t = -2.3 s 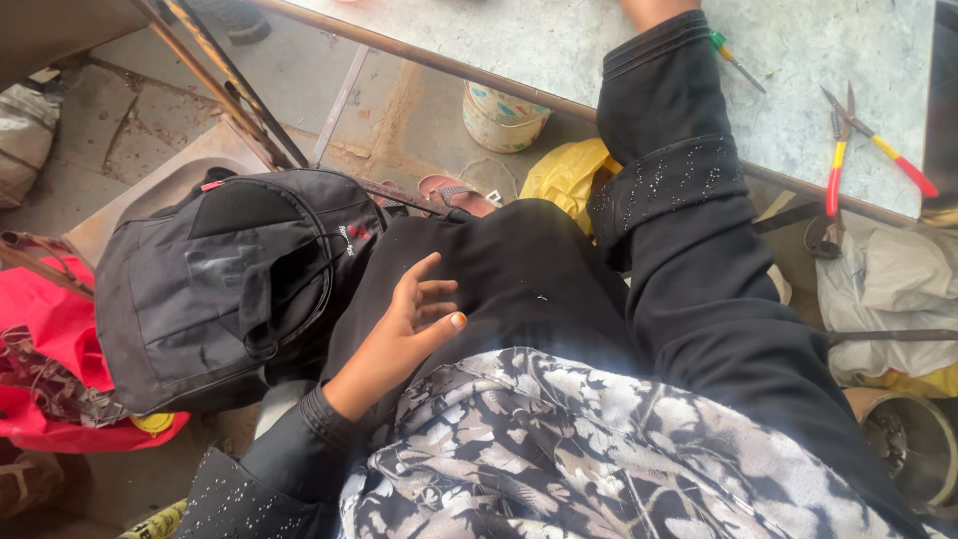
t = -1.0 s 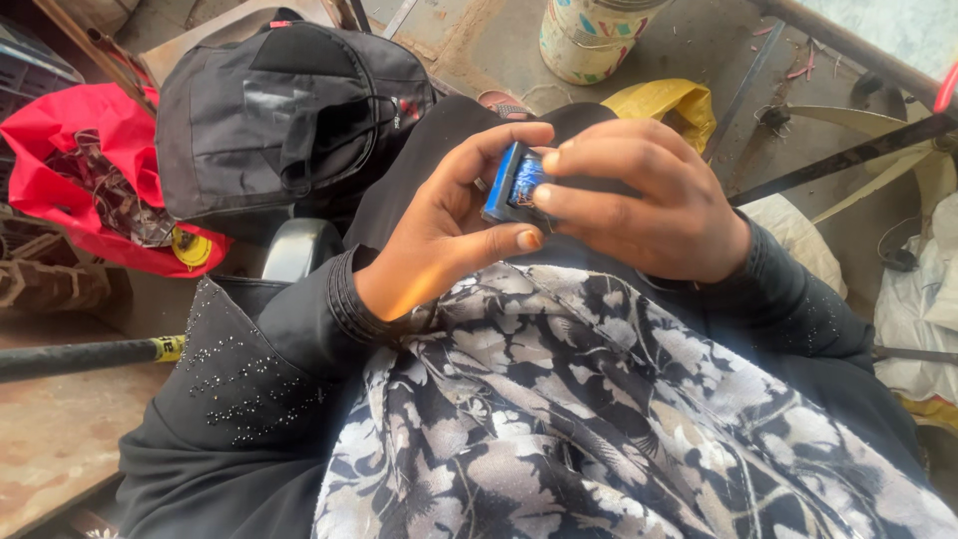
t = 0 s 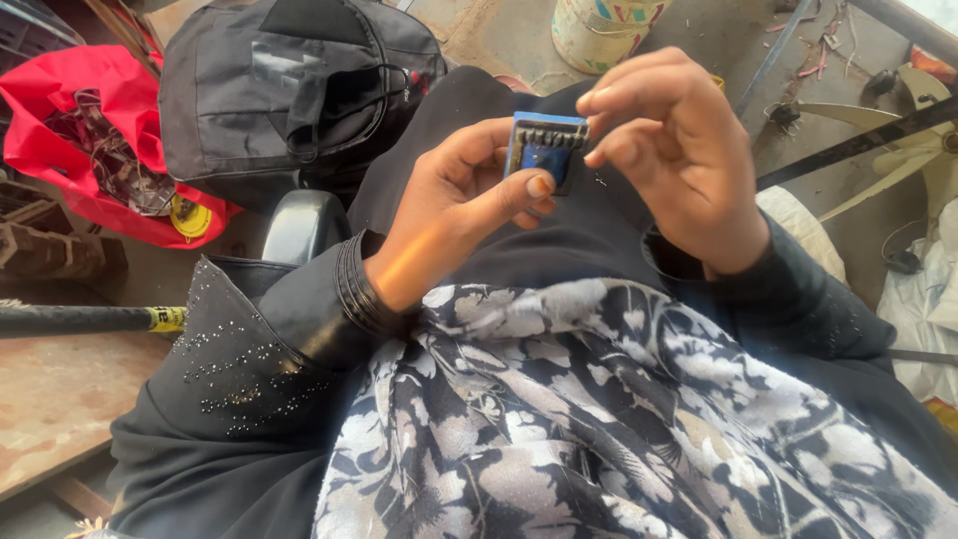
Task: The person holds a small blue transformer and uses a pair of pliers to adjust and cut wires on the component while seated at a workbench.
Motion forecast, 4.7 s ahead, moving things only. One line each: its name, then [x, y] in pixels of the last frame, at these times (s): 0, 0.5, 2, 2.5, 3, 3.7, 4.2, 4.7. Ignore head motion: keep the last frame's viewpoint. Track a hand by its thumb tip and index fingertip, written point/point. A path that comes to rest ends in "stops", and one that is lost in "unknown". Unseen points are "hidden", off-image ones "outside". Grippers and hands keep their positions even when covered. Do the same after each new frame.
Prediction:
small blue transformer: [546, 150] [574, 153] [561, 175] [558, 181] [564, 206] [570, 222] [576, 201] [739, 153]
left hand: [540, 183]/[548, 134] [558, 209]/[570, 147] [568, 239]/[569, 108] [556, 233]/[576, 120] [547, 228]/[589, 157] [538, 238]/[599, 181] [539, 233]/[602, 175] [738, 197]/[860, 92]
right hand: [603, 152]/[601, 100] [601, 145]/[597, 110] [593, 217]/[616, 207] [577, 255]/[599, 201] [584, 200]/[597, 175] [609, 210]/[601, 190] [600, 202]/[604, 174] [868, 34]/[897, 32]

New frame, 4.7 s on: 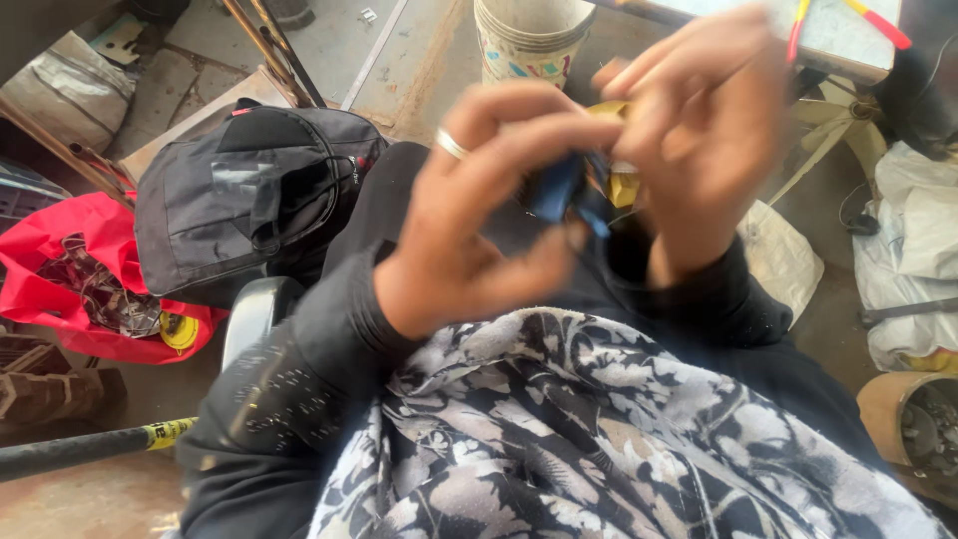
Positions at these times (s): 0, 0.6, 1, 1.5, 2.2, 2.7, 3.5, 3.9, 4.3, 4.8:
small blue transformer: [566, 192] [471, 194] [509, 181] [500, 192] [500, 196] [505, 211] [505, 202] [509, 220] [500, 221] [489, 214]
left hand: [573, 227]/[603, 139] [464, 212]/[462, 186] [516, 243]/[487, 136] [463, 214]/[486, 174] [504, 245]/[482, 150] [507, 248]/[488, 170] [491, 239]/[492, 164] [509, 254]/[498, 171] [504, 249]/[493, 176] [495, 244]/[479, 174]
right hand: [639, 81]/[656, 76] [485, 244]/[497, 179] [549, 184]/[560, 138] [534, 197]/[522, 149] [508, 235]/[529, 177] [532, 239]/[537, 218] [527, 253]/[540, 192] [535, 235]/[538, 216] [522, 233]/[532, 219] [516, 226]/[521, 212]

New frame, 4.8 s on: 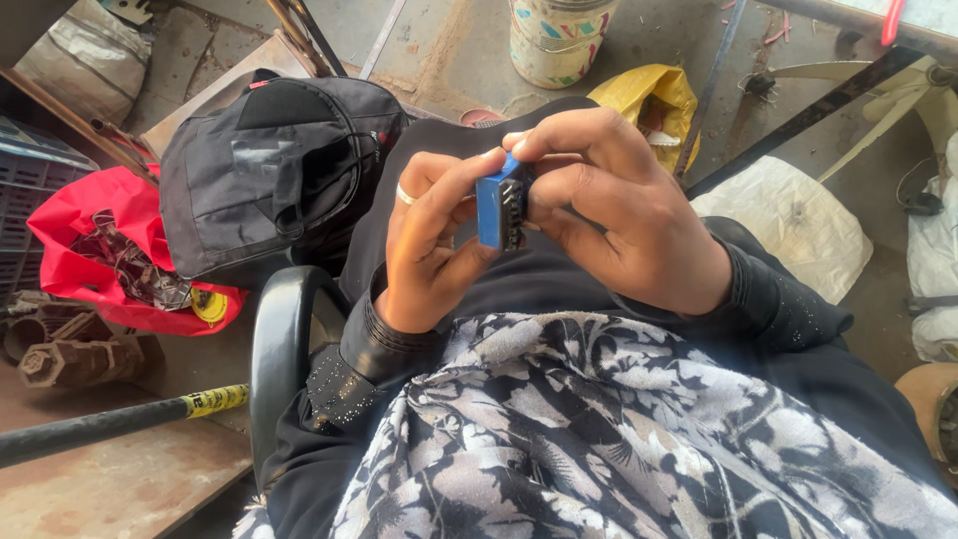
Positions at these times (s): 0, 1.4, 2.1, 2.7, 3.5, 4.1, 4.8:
small blue transformer: [504, 204] [505, 174] [476, 171] [464, 175] [430, 169] [432, 178] [391, 185]
pliers with red and yellow handles: [894, 16] [894, 16] [894, 16] [894, 16] [617, 117] [469, 171] [501, 195]
left hand: [511, 234]/[494, 161] [475, 220]/[438, 126] [492, 216]/[439, 122] [454, 192]/[439, 119] [373, 150]/[437, 112] [467, 189]/[434, 122] [354, 204]/[400, 134]
right hand: [533, 217]/[538, 204] [539, 215]/[516, 112] [515, 179]/[515, 161] [590, 93]/[605, 87] [669, 93]/[647, 91] [499, 238]/[493, 203] [517, 277]/[517, 234]

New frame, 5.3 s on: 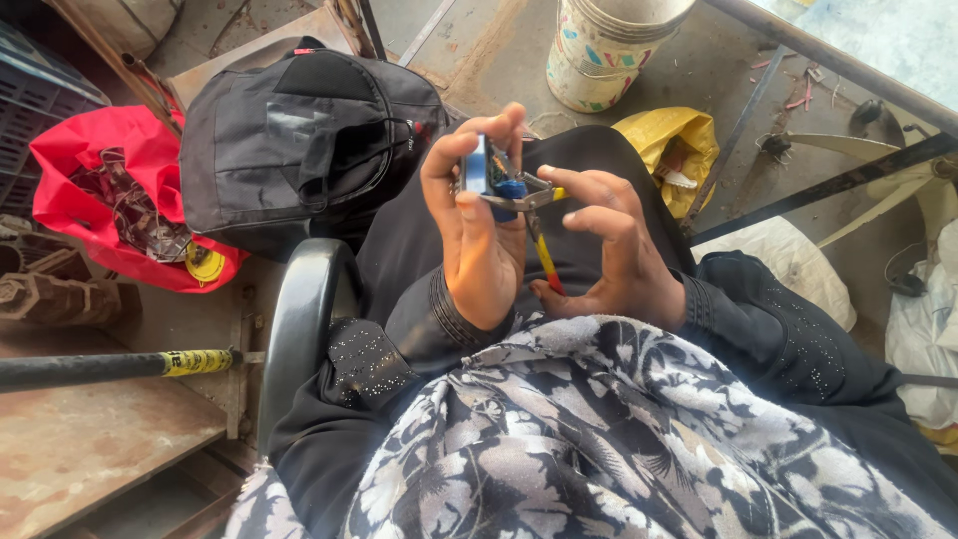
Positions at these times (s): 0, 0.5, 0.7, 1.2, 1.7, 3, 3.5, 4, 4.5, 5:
small blue transformer: [491, 174] [469, 187] [469, 184] [527, 159] [522, 162] [544, 185] [569, 199] [565, 192] [549, 173] [523, 149]
pliers with red and yellow handles: [528, 208] [513, 213] [515, 213] [557, 178] [564, 178] [590, 195] [598, 194] [597, 189] [582, 184] [557, 183]
left hand: [464, 200]/[472, 143] [459, 246]/[445, 148] [453, 236]/[436, 148] [541, 188]/[508, 120] [564, 194]/[517, 100] [584, 210]/[557, 159] [535, 180]/[585, 160] [566, 204]/[588, 164] [572, 201]/[548, 130] [544, 179]/[514, 105]
right hand: [531, 288]/[571, 219] [527, 282]/[545, 189] [530, 270]/[546, 189] [570, 242]/[578, 150] [585, 217]/[598, 159] [585, 216]/[602, 195] [602, 208]/[620, 180] [608, 197]/[629, 172] [565, 227]/[598, 205] [566, 251]/[560, 208]

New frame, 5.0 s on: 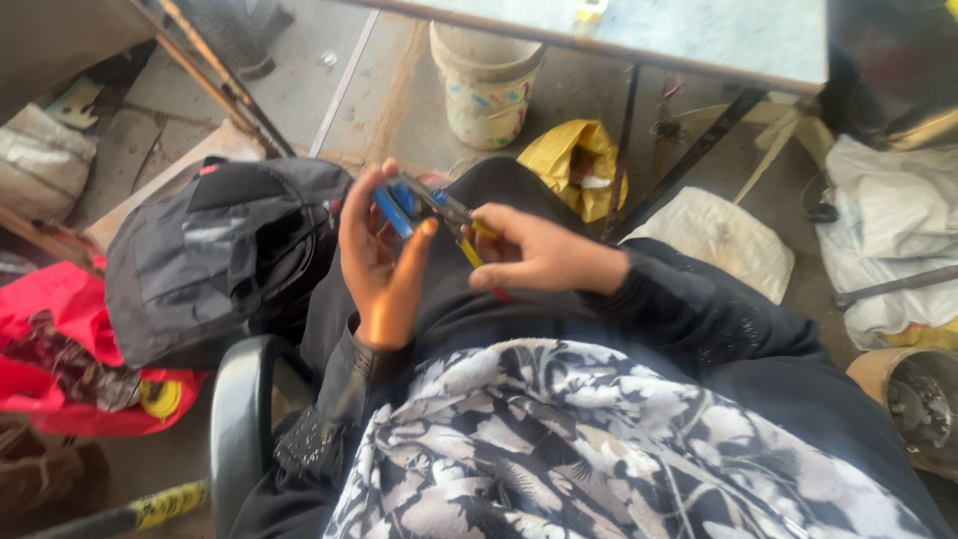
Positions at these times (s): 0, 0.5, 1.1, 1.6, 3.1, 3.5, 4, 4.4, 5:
small blue transformer: [404, 205] [408, 206] [410, 209] [411, 207] [415, 225] [424, 227] [425, 227] [425, 232] [414, 241]
pliers with red and yellow handles: [455, 223] [465, 234] [459, 236] [455, 258] [479, 240] [474, 235] [475, 236] [478, 242] [510, 231]
left hand: [434, 224]/[383, 171] [433, 232]/[384, 164] [435, 235]/[385, 167] [429, 235]/[392, 168] [365, 201]/[424, 191] [373, 207]/[429, 192] [381, 211]/[432, 185] [383, 213]/[435, 189] [373, 214]/[422, 210]
right hand: [478, 281]/[465, 244] [487, 271]/[477, 259] [482, 270]/[474, 263] [479, 275]/[481, 274] [498, 282]/[501, 256] [499, 269]/[497, 246] [496, 262]/[497, 230] [501, 263]/[493, 229] [505, 252]/[482, 253]

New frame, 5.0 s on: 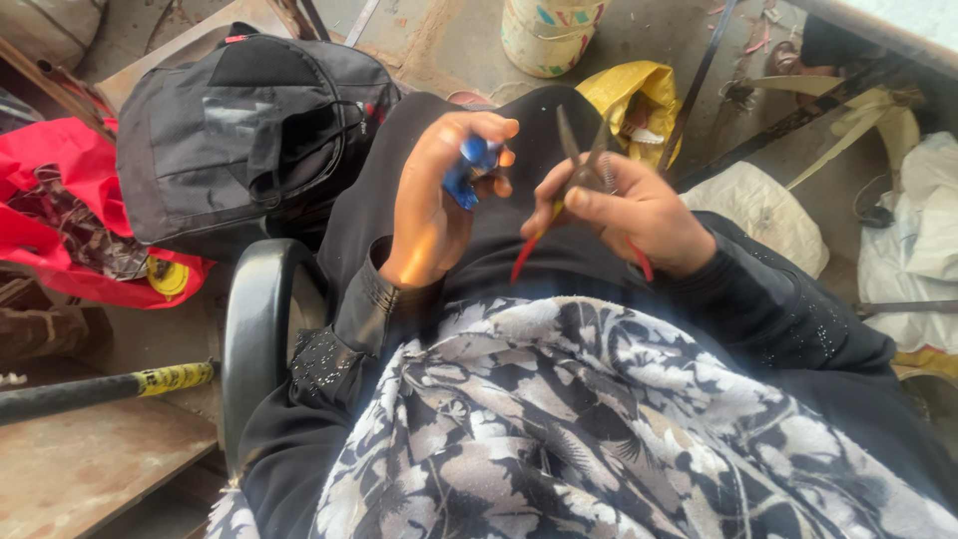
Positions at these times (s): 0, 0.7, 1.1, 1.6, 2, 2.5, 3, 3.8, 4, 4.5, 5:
small blue transformer: [473, 166] [482, 185] [435, 151] [435, 155] [437, 157] [438, 163] [443, 157] [450, 154] [452, 157] [451, 166] [464, 174]
pliers with red and yellow handles: [582, 175] [529, 207] [527, 182] [501, 214] [499, 211] [499, 223] [498, 210] [530, 209] [524, 206] [514, 216] [513, 222]
left hand: [434, 124]/[488, 131] [511, 181]/[519, 181] [367, 120]/[432, 83] [352, 120]/[454, 91] [358, 124]/[456, 120] [377, 141]/[445, 121] [385, 139]/[452, 118] [394, 106]/[472, 116] [386, 113]/[473, 118] [387, 154]/[468, 123] [417, 176]/[468, 122]
right hand: [573, 199]/[544, 194] [576, 294]/[502, 202] [568, 263]/[503, 218] [552, 279]/[495, 254] [548, 276]/[496, 248] [527, 281]/[494, 252] [528, 262]/[511, 245] [550, 238]/[545, 198] [551, 263]/[524, 220] [555, 283]/[516, 251] [534, 283]/[511, 254]

